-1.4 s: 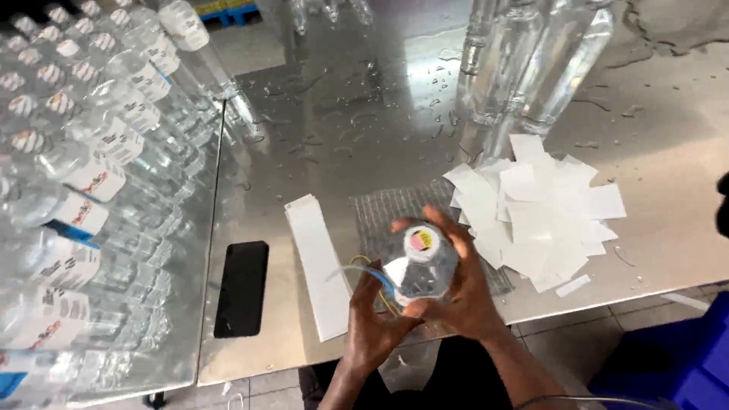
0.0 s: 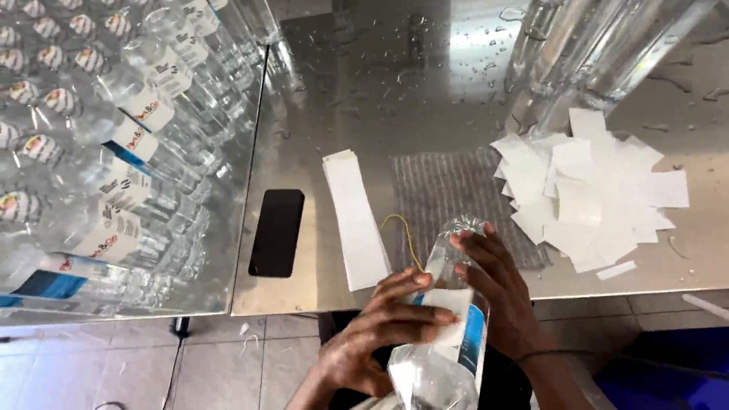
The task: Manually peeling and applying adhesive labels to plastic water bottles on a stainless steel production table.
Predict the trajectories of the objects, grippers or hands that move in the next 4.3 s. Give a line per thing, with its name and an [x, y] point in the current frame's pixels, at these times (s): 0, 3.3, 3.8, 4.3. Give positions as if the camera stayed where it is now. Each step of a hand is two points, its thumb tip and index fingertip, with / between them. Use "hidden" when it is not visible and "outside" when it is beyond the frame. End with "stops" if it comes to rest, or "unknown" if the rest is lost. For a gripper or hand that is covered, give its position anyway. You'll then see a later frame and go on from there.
left hand: [406, 396]/[432, 331] [249, 276]/[254, 247] [245, 278]/[245, 258] [300, 286]/[304, 271]

